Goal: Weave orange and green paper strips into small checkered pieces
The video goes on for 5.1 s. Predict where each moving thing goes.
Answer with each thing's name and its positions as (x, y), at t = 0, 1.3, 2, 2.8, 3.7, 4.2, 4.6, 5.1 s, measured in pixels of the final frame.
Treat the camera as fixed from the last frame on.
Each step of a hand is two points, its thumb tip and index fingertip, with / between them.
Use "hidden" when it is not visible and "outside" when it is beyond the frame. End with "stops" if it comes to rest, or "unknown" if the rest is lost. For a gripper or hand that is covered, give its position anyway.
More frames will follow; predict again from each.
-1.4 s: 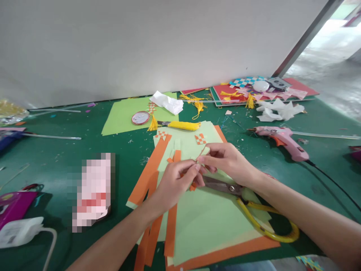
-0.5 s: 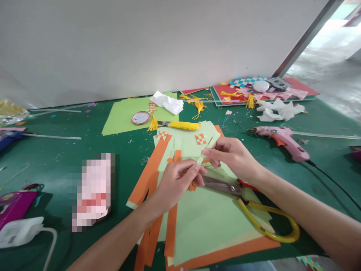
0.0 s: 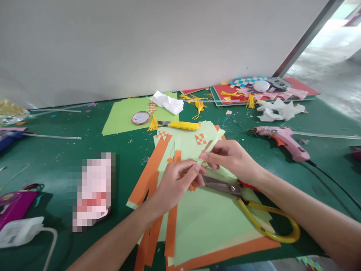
folded light green paper strip: (210, 147) (209, 147) (207, 149) (205, 150) (207, 152) (202, 150) (193, 158) (199, 168)
left hand: (199, 166)/(206, 177) (198, 160)/(204, 177) (198, 161)/(203, 176) (199, 161)/(201, 176) (199, 164)/(203, 179) (191, 158)/(199, 171) (174, 145)/(183, 157) (201, 172)/(201, 168)
right hand: (199, 158)/(208, 165) (198, 158)/(205, 167) (198, 158)/(211, 167) (211, 139)/(218, 149) (223, 129)/(232, 138) (222, 128)/(231, 138) (208, 142)/(212, 150) (210, 143)/(206, 133)

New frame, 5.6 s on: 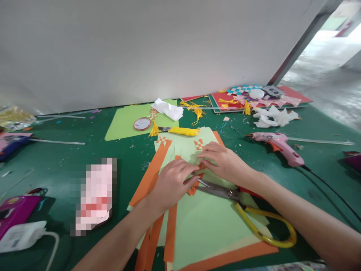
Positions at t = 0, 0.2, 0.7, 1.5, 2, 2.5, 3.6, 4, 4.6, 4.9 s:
folded light green paper strip: (197, 172) (198, 171) (197, 171) (196, 162) (195, 160) (196, 161) (196, 161) (195, 162) (198, 177) (211, 171)
left hand: (197, 175)/(199, 171) (195, 173)/(199, 170) (194, 173)/(198, 169) (191, 168)/(195, 164) (189, 165)/(193, 163) (194, 168)/(197, 162) (195, 165)/(198, 161) (196, 164)/(198, 159) (197, 167)/(197, 156) (190, 161)/(192, 155)
right hand: (202, 160)/(196, 160) (202, 159)/(197, 161) (202, 159)/(197, 159) (205, 152)/(200, 152) (202, 152)/(199, 150) (201, 155)/(196, 152) (200, 159)/(194, 154) (201, 161)/(193, 156) (205, 164)/(190, 157) (206, 152)/(197, 152)

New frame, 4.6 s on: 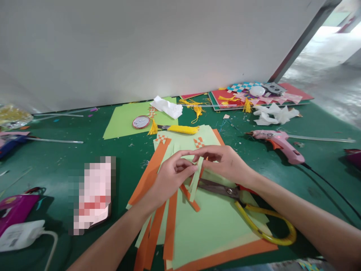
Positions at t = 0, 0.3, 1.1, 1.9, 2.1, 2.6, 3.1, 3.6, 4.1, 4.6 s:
folded light green paper strip: (197, 175) (211, 169) (213, 155) (213, 151) (213, 155) (215, 147) (211, 149) (209, 147) (207, 145) (194, 161)
folded orange paper strip: (192, 173) (192, 173) (192, 173) (199, 163) (198, 161) (197, 168) (191, 157) (194, 155) (197, 156) (190, 164)
left hand: (197, 166)/(196, 154) (189, 160)/(191, 153) (196, 179)/(193, 176) (189, 173)/(191, 177) (187, 169)/(190, 171) (189, 165)/(190, 168) (190, 159)/(187, 166) (185, 155)/(183, 160) (182, 158)/(182, 161) (187, 159)/(187, 163)
right hand: (204, 163)/(189, 155) (206, 150)/(196, 150) (208, 141)/(203, 142) (208, 141)/(201, 139) (209, 141)/(202, 139) (209, 142)/(202, 141) (215, 144)/(202, 144) (222, 142)/(208, 140) (226, 138)/(212, 136) (200, 161)/(189, 152)

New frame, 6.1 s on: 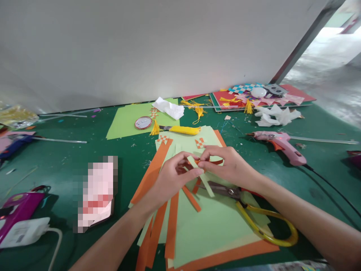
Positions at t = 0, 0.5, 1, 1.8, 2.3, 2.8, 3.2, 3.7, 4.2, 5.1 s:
folded light green paper strip: (201, 176) (192, 172) (188, 178) (187, 179) (187, 181) (187, 178) (186, 179) (189, 181) (192, 187) (191, 186)
left hand: (203, 169)/(198, 162) (197, 165)/(195, 165) (197, 163)/(192, 161) (198, 165)/(196, 163) (198, 165)/(197, 164) (196, 162)/(195, 164) (196, 162)/(197, 165) (197, 162)/(198, 167) (199, 167)/(199, 174) (195, 166)/(194, 175)

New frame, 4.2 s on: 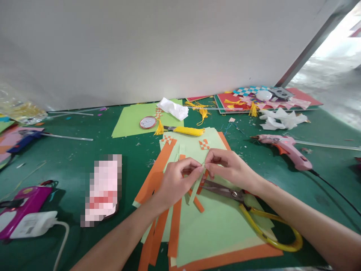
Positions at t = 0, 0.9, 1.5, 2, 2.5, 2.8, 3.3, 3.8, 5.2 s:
folded light green paper strip: (196, 187) (195, 186) (184, 174) (181, 176) (180, 177) (183, 178) (176, 176) (179, 173) (178, 173)
folded orange paper strip: (203, 167) (201, 168) (198, 149) (196, 150) (205, 147) (206, 150) (200, 146) (201, 142) (198, 140)
folded light green paper strip: hidden hidden (207, 160) (205, 161) (204, 161) (203, 162) (218, 141) (223, 150) (228, 153)
left hand: (203, 168)/(204, 175) (199, 166)/(198, 176) (182, 151)/(183, 165) (181, 148)/(186, 158) (182, 148)/(189, 158) (183, 150)/(189, 160) (178, 147)/(184, 155) (179, 146)/(184, 153) (179, 146)/(185, 151)
right hand: (206, 165)/(208, 170) (202, 166)/(205, 172) (214, 147)/(216, 155) (206, 172)/(202, 173) (202, 168)/(200, 170) (206, 157)/(202, 159) (218, 141)/(218, 145) (219, 140)/(221, 149) (217, 140)/(218, 148)

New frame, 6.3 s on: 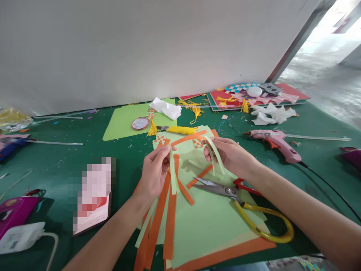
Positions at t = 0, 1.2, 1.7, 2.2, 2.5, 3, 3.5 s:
folded orange paper strip: (189, 137) (188, 139) (189, 141) (190, 137) (192, 142) (198, 146) (189, 138)
folded light green paper strip: (215, 154) (212, 154) (211, 153) (208, 157) (209, 154) (210, 155) (208, 158)
left hand: (170, 146)/(176, 151) (171, 148)/(169, 165) (172, 148)/(174, 159) (171, 147)/(176, 153) (174, 149)/(178, 158) (177, 151)/(182, 157) (170, 147)/(170, 161)
right hand: (208, 140)/(203, 145) (206, 141)/(195, 147) (207, 142)/(196, 148) (204, 144)/(193, 149) (205, 142)/(194, 148) (203, 144)/(201, 158) (202, 144)/(190, 154)

